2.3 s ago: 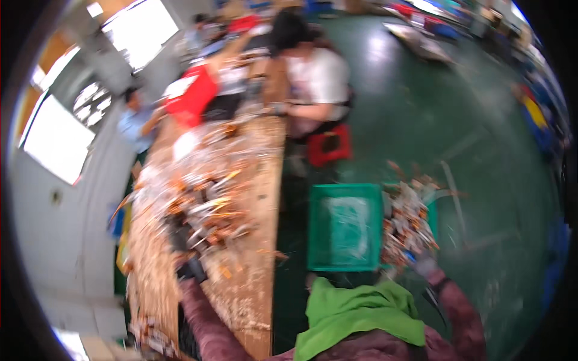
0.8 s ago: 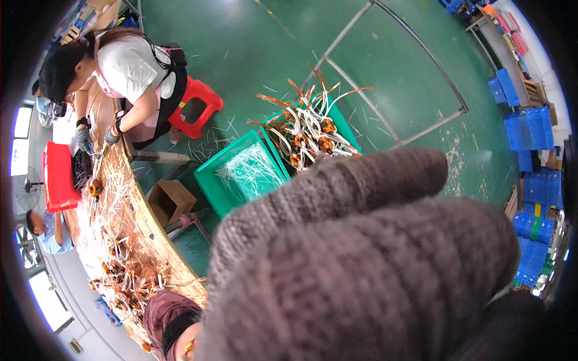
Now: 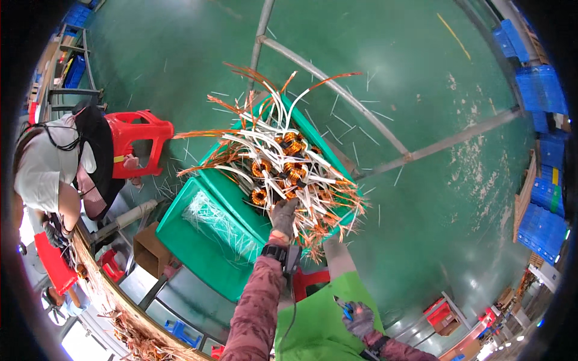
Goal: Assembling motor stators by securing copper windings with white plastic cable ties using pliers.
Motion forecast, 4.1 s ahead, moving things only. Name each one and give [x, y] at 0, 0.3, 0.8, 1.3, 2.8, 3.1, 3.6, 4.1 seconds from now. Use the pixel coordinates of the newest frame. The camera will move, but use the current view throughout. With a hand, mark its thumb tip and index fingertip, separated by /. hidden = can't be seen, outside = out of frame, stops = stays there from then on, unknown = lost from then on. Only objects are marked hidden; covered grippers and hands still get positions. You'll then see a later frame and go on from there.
blue-handled pliers: [345, 309] [355, 310] [345, 304] [274, 346] outside outside outside outside
copper coil with white leads: hidden [298, 173] [282, 221] [210, 359] outside [140, 334] [145, 340] outside
left hand: [295, 199]/[291, 199] [305, 169]/[298, 173] [287, 227]/[283, 222] outside/[199, 354] outside [139, 342]/[141, 336] [143, 352]/[147, 333] outside
right hand: [344, 318]/[348, 307] [354, 315]/[359, 304] [343, 312]/[349, 302] [275, 347]/[258, 335] outside outside outside outside

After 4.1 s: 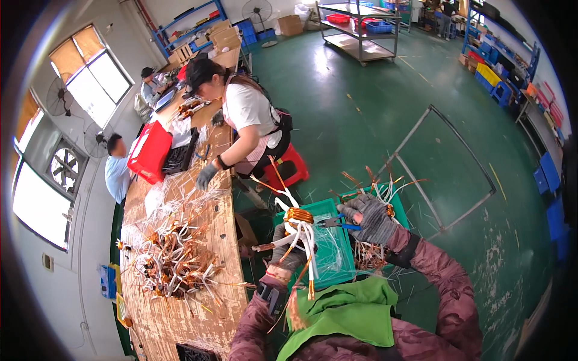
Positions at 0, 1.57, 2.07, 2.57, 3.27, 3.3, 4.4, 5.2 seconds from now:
blue-handled pliers: [341, 225] [393, 256] [371, 283] [392, 310] [390, 314] [388, 313] [352, 254] [337, 244]
copper coil with white leads: [298, 220] [144, 242] hidden hidden hidden hidden hidden hidden
copper coil with white leads: hidden hidden [386, 212] [386, 212] [386, 218] [383, 218] [317, 259] [296, 226]
left hand: [283, 224]/[297, 219] [149, 250]/[148, 247] [280, 253]/[282, 249] [384, 223]/[382, 226] [389, 220]/[383, 214] [389, 221]/[382, 214] [320, 269]/[313, 252] [281, 226]/[291, 224]
right hand: [350, 229]/[343, 206] [389, 262]/[390, 251] [372, 292]/[375, 285] [388, 316]/[390, 311] [390, 310]/[389, 309] [392, 310]/[390, 309] [350, 259]/[348, 243] [342, 254]/[340, 235]

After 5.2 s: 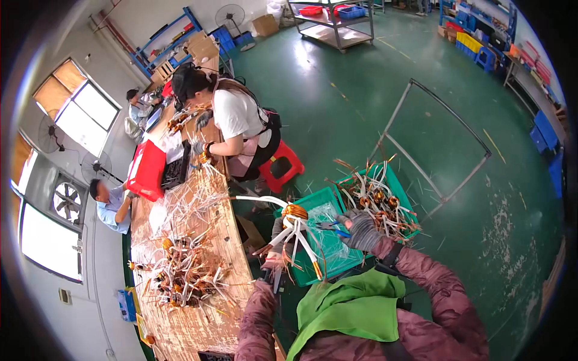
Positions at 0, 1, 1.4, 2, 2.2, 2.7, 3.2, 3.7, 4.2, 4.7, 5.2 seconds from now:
blue-handled pliers: [336, 228] [339, 235] [334, 236] [384, 240] [383, 247] [376, 272] [402, 285] [402, 297] [391, 286] [352, 241] [330, 230]
copper coil with white leads: [294, 216] [309, 226] [312, 226] [198, 235] [152, 248] hidden hidden hidden hidden hidden hidden
copper coil with white leads: hidden hidden hidden hidden hidden [380, 195] [380, 195] [374, 197] [352, 209] [311, 233] [296, 244]
left hand: [280, 218]/[290, 215] [294, 228]/[307, 224] [300, 228]/[311, 224] [191, 237]/[198, 233] [152, 256]/[154, 250] [262, 228]/[259, 225] [376, 203]/[374, 207] [379, 199]/[373, 201] [353, 212]/[349, 212] [317, 245]/[305, 235] [307, 257]/[289, 245]
right hand: [342, 238]/[338, 218] [344, 239]/[338, 220] [340, 240]/[333, 223] [386, 245]/[383, 236] [382, 253]/[383, 241] [378, 281]/[381, 275] [403, 290]/[406, 285] [402, 300]/[404, 295] [389, 290]/[394, 287] [351, 250]/[352, 239] [333, 232]/[320, 224]

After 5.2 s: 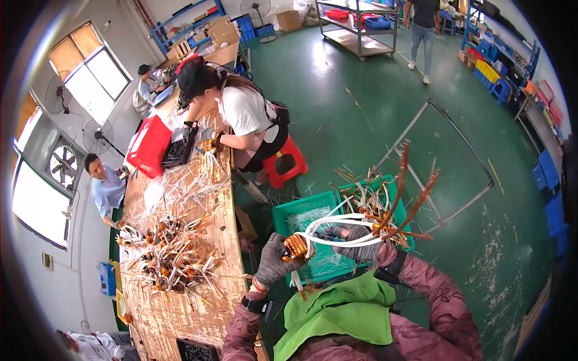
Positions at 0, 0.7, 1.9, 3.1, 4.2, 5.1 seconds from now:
blue-handled pliers: [333, 236] [342, 226] [320, 244] [327, 238] [368, 279] [398, 306]
copper coil with white leads: [296, 246] [257, 223] [288, 242] [296, 246] hidden hidden
copper coil with white leads: [389, 215] [389, 215] [389, 215] [389, 215] [389, 215] [373, 215]
left hand: [306, 260]/[289, 247] [256, 229]/[259, 215] [273, 242]/[289, 236] [278, 246]/[296, 242] [171, 237]/[169, 234] [376, 223]/[369, 225]
right hand: [336, 239]/[324, 229] [346, 236]/[344, 224] [323, 248]/[318, 232] [335, 242]/[322, 229] [364, 285]/[369, 282] [390, 299]/[389, 299]

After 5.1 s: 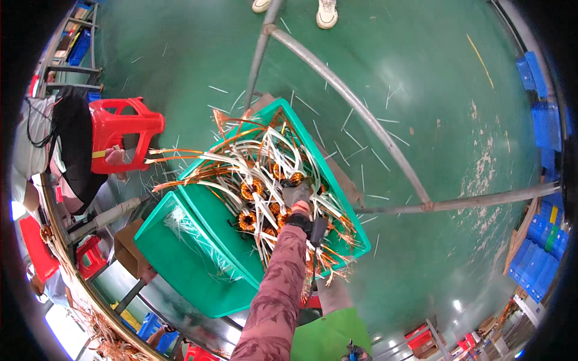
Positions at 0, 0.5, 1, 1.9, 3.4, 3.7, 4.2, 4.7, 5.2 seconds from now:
blue-handled pliers: [351, 352] [374, 319] outside outside outside outside outside outside [298, 338]
copper coil with white leads: [291, 176] [250, 335] hidden hidden outside hidden hidden outside hidden
left hand: [304, 182]/[293, 185] [269, 305]/[256, 284] outside outside outside outside outside outside [100, 340]/[96, 333]
right hand: [338, 342]/[341, 332] [378, 322]/[368, 311] outside outside outside outside outside/[222, 358] outside [291, 346]/[299, 335]

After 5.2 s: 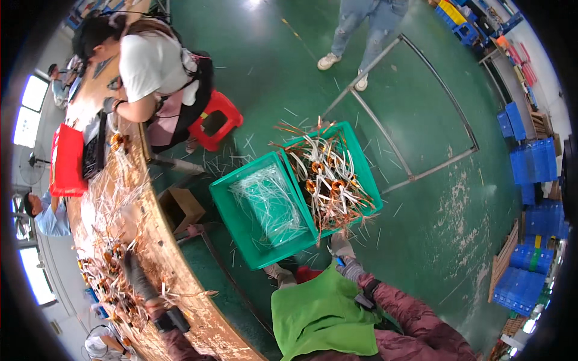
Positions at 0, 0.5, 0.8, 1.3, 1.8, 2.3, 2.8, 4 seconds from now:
blue-handled pliers: [339, 260] [374, 274] [382, 272] [377, 282] [369, 289] [359, 255] [335, 279] [325, 263]
copper coil with white leads: [336, 188] [336, 188] [333, 187] [334, 188] [321, 206] [324, 232] [284, 300] [283, 304]
left hand: [133, 256]/[127, 251] [338, 194]/[331, 193] [345, 192]/[328, 187] [343, 194]/[327, 187] [328, 210]/[314, 202] [326, 244]/[317, 221] [284, 311]/[282, 280] [293, 315]/[288, 284]
right hand: [334, 267]/[339, 260] [369, 279]/[369, 277] [377, 270]/[375, 269] [373, 283]/[372, 283] [367, 295]/[366, 292] [357, 262]/[358, 253] [332, 286]/[323, 266] [322, 261]/[318, 253]

